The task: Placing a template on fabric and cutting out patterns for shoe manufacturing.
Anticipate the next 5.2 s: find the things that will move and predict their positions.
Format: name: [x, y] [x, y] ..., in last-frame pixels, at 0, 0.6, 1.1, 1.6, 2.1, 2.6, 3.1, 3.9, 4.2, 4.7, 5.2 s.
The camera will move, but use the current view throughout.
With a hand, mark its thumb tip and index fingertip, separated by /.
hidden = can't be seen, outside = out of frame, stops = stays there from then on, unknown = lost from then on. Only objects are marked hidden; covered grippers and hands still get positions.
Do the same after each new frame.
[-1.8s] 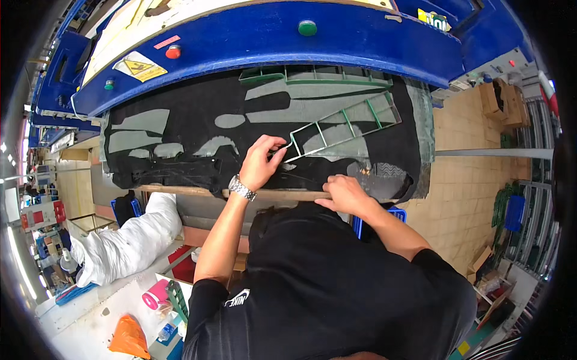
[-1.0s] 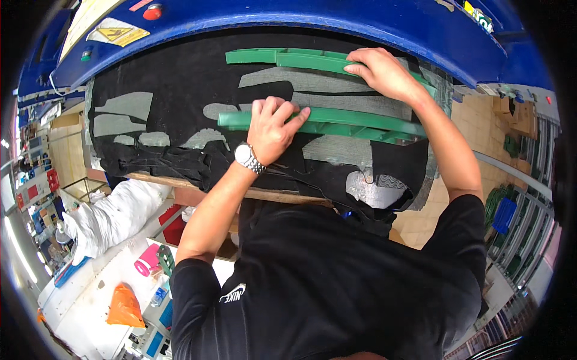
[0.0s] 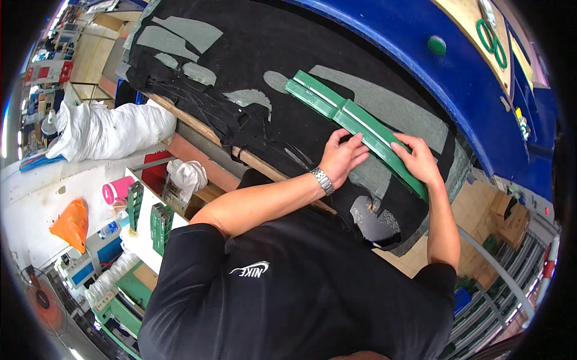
green ladder-shaped cutting die: [352, 129] [343, 112] [208, 109] [148, 187] [146, 210] [149, 215] [147, 212] [139, 219] stops
green ladder-shaped cutting die: [364, 121] [348, 106] [190, 112] [132, 195] [135, 211] [140, 215] [137, 215] stops
green cutting die marked P: hidden [158, 232] [158, 232] [158, 232] [158, 232] [158, 232] [158, 232] [163, 227] [164, 224] [136, 220] [151, 166]
green cutting die marked M: hidden [163, 235] [163, 235] [163, 235] [163, 235] [163, 235] [163, 235] [168, 231] [168, 229] [138, 226] [148, 178]
left hand: [360, 135]/[356, 133] [361, 109]/[362, 106] [219, 95]/[219, 87] [143, 178]/[144, 175] [143, 210]/[144, 208] [149, 214]/[150, 212] [143, 213]/[147, 210] [187, 231]/[190, 228] [183, 229]/[186, 225] [178, 235]/[179, 232] [145, 181]/[147, 178]
right hand: [393, 146]/[392, 137] [377, 137]/[376, 122] [247, 111]/[234, 96] [153, 169]/[149, 164] [143, 154]/[144, 149] [144, 135]/[148, 130] [150, 171]/[151, 165] [166, 231]/[168, 227] [166, 226]/[167, 224] [138, 220]/[141, 211] [150, 181]/[159, 169]

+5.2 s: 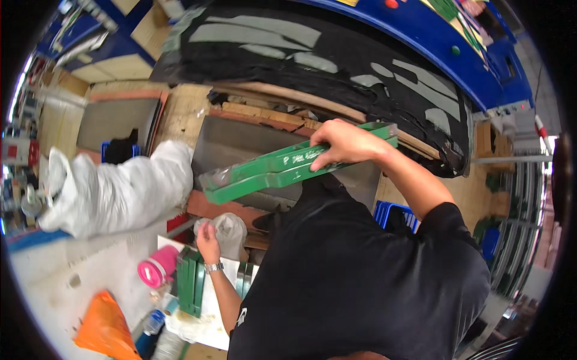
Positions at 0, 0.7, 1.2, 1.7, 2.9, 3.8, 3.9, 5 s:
green cutting die marked P: [298, 157] [364, 106] [353, 115] [354, 123] [356, 130] stops
green cutting die marked M: [299, 173] [364, 115] [353, 122] [354, 131] [358, 138] stops
black fabric sheet: [334, 54] [334, 54] [334, 54] [330, 79] [298, 65] [353, 79] [352, 80] [358, 76]
left hand: [211, 227]/[208, 223] [271, 103]/[267, 101] [272, 109]/[271, 105] [192, 33]/[187, 33] [172, 66]/[158, 77] [248, 77]/[241, 67] [251, 77]/[244, 67] [337, 85]/[321, 81]
right hand: [315, 170]/[317, 153] [378, 115]/[382, 111] [370, 116]/[371, 113] [374, 119]/[372, 113] [418, 99]/[423, 106] [449, 104]/[457, 109] [452, 106]/[458, 111] [415, 113]/[419, 105]

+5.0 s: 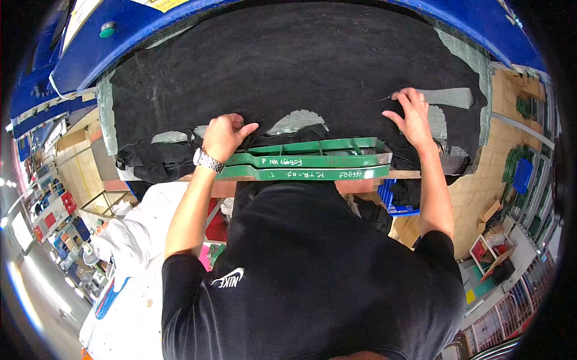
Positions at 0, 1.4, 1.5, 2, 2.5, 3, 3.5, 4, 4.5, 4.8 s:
green cutting die marked P: [302, 154] [302, 154] [302, 154] [295, 155] [294, 151] [283, 125] [248, 54] [263, 55] [287, 50] [384, 74]
black fabric sheet: [293, 81] [279, 88] [278, 89] [264, 88] [264, 88] [264, 88] [238, 90] [223, 89] [239, 80] [248, 77]
left hand: [257, 127]/[241, 124] [252, 181]/[252, 181] [250, 180]/[250, 180] [221, 151]/[217, 142] [204, 155]/[199, 148] [172, 162]/[169, 159] [166, 138]/[159, 135] [152, 143]/[149, 144] [153, 137]/[135, 126] [154, 142]/[141, 126]
right hand: [389, 113]/[397, 97] [398, 1]/outside [396, 2]/outside [328, 153]/[332, 142] [317, 161]/[320, 153] [318, 137]/[323, 136] [258, 73]/[262, 69] [248, 52]/[250, 46] [291, 50]/[289, 45] [377, 79]/[378, 85]

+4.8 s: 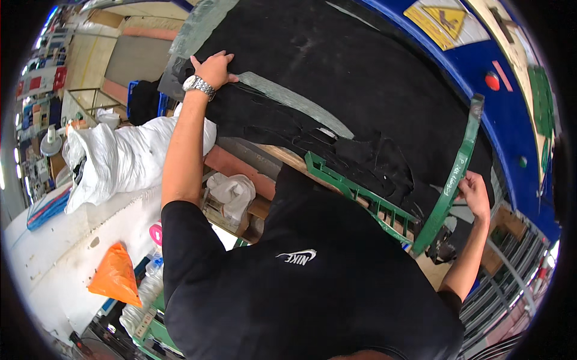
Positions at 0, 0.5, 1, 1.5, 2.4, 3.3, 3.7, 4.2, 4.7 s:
green cutting die marked P: [455, 175] [441, 194] [422, 159] [388, 92] [282, 63] [278, 69] stops
black fabric sheet: [347, 94] [325, 74] stops
left hand: [232, 81]/[229, 55] [225, 89]/[223, 60] [237, 86]/[231, 58] [242, 87]/[234, 61] [231, 69]/[208, 51] [224, 70]/[202, 59] [228, 71]/[206, 60] [223, 68]/[204, 57] [219, 66]/[198, 57]
right hand: [456, 179]/[454, 182] [446, 211]/[446, 211] [448, 155]/[442, 155] [414, 114]/[423, 100] [296, 81]/[307, 56] [350, 130]/[357, 112] [359, 135]/[364, 125] [356, 136]/[361, 126] [357, 140]/[361, 130]

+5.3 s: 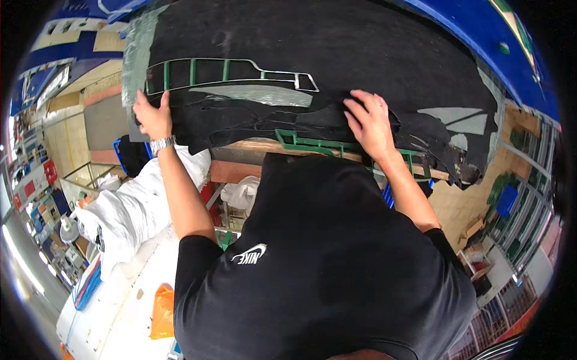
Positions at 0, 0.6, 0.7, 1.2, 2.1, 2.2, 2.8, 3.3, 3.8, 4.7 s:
green cutting die marked P: [230, 72] [246, 68] stops
green cutting die marked M: [343, 149] [351, 154] [353, 154] [375, 161] [421, 75] [407, 69] [380, 65] [386, 64] [383, 64] [388, 67]
black fabric sheet: [320, 63] [320, 63] [320, 63] [332, 64] [343, 92] stops
left hand: [166, 94]/[141, 92] [287, 109]/[287, 91] [305, 110]/[307, 92] [350, 116]/[361, 96] [359, 157]/[367, 144] [349, 124]/[355, 111] [305, 98]/[295, 67] [295, 90]/[285, 72] [290, 82]/[278, 72] [308, 75]/[331, 50]
right hand: [350, 115]/[349, 105] [385, 180]/[388, 173] [386, 177]/[389, 172] [402, 180]/[403, 166] [451, 80]/[451, 74] [435, 69]/[435, 64] [411, 58]/[410, 51] [435, 96]/[451, 84] [436, 93]/[446, 84] [450, 107]/[429, 101]

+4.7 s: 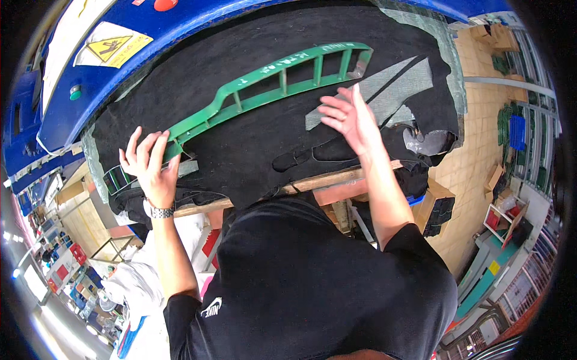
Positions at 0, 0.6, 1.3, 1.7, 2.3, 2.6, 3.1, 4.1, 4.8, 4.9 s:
green cutting die marked M: [266, 85] [300, 110] [250, 88] [255, 94] [265, 88] [265, 90] [266, 95] [257, 99] [229, 49] [229, 49]
wood-edged sliding cutting board: [252, 126] [252, 126] [252, 126] [252, 126] [252, 126] [252, 126] [252, 126] [252, 126] [218, 99] [216, 95]
left hand: [176, 154]/[169, 131] [201, 178]/[188, 167] [177, 159]/[169, 151] [203, 150]/[183, 141] [200, 148]/[175, 131] [199, 144]/[173, 119] [198, 148]/[170, 120] [200, 165]/[176, 150] [209, 157]/[197, 151] [208, 154]/[196, 148]
right hand: [357, 86]/[337, 90] [399, 82]/[391, 44] [254, 104]/[215, 83] [264, 103]/[249, 73] [341, 59]/[355, 32] [344, 63]/[354, 38] [343, 69]/[354, 46] [349, 67]/[358, 45] outside outside

